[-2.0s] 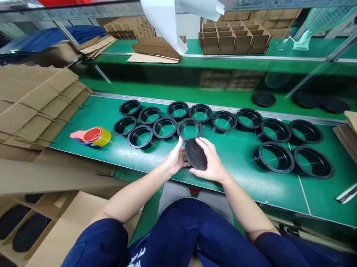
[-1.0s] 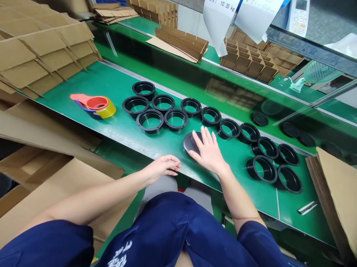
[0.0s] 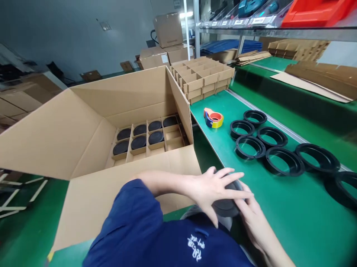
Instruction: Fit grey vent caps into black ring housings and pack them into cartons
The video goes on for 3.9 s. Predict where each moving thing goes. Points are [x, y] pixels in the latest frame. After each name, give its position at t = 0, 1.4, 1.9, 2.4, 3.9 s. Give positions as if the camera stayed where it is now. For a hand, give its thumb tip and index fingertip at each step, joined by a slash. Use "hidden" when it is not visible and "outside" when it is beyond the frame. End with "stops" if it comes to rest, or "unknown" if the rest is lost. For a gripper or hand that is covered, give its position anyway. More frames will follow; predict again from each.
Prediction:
grey round vent cap: outside outside outside outside [309, 198]

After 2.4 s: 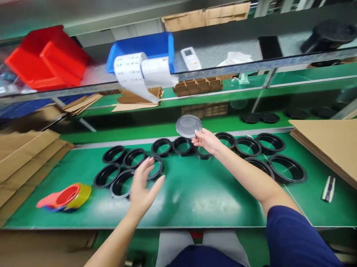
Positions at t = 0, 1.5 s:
grey round vent cap: [189, 126] [169, 187]
left hand: [166, 173]/[154, 155] [152, 176]/[171, 174]
right hand: [191, 130]/[195, 133] [173, 210]/[171, 185]

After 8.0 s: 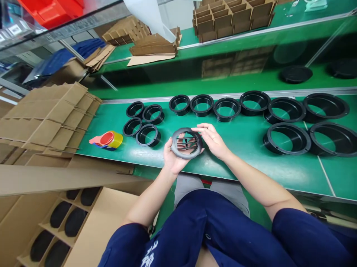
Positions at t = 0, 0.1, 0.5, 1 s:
left hand: [173, 136]/[184, 135] [172, 135]/[184, 134] [180, 143]/[190, 141] [136, 140]/[136, 147]
right hand: [203, 132]/[192, 130] [198, 138]/[189, 133] [187, 162]/[187, 132] [189, 157]/[190, 130]

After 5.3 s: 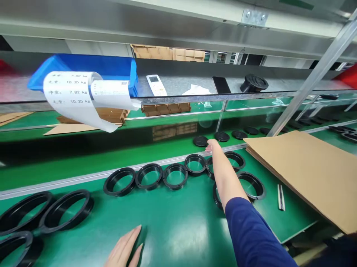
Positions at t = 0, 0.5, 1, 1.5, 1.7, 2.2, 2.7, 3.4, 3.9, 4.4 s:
grey round vent cap: hidden [160, 146] [128, 253] [151, 245] [150, 239] [157, 227] [160, 222] [145, 246] [145, 249] outside
black ring housing: [120, 182] [120, 182] [120, 182] [120, 182] [120, 182] [120, 182] [122, 206] [146, 253] [150, 255] outside
left hand: [137, 254]/[140, 230] [135, 243]/[133, 222] [96, 245]/[127, 221] [120, 231]/[151, 211] [122, 222]/[152, 207] [134, 201]/[149, 205] [114, 216]/[106, 211] outside/[129, 257] outside/[124, 260] outside

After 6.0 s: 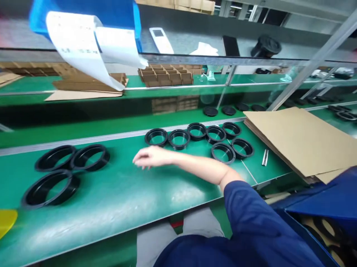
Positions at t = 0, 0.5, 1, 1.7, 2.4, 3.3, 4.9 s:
grey round vent cap: [210, 111] [194, 109] [180, 107] [124, 190] [146, 185] [151, 193] [167, 173]
black ring housing: [51, 188] [51, 188] [51, 188] [51, 188] [51, 188] [51, 188] [167, 178]

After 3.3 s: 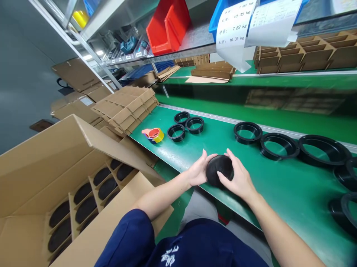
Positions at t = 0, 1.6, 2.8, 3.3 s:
grey round vent cap: [219, 170] [236, 166] [198, 177] [107, 179]
black ring housing: [176, 133] [238, 170] [210, 181] [129, 175]
left hand: [206, 149]/[223, 156] [228, 164]/[232, 161] [207, 199]/[210, 166] [128, 183]/[119, 168]
right hand: [216, 175]/[224, 151] [227, 175]/[236, 152] unknown

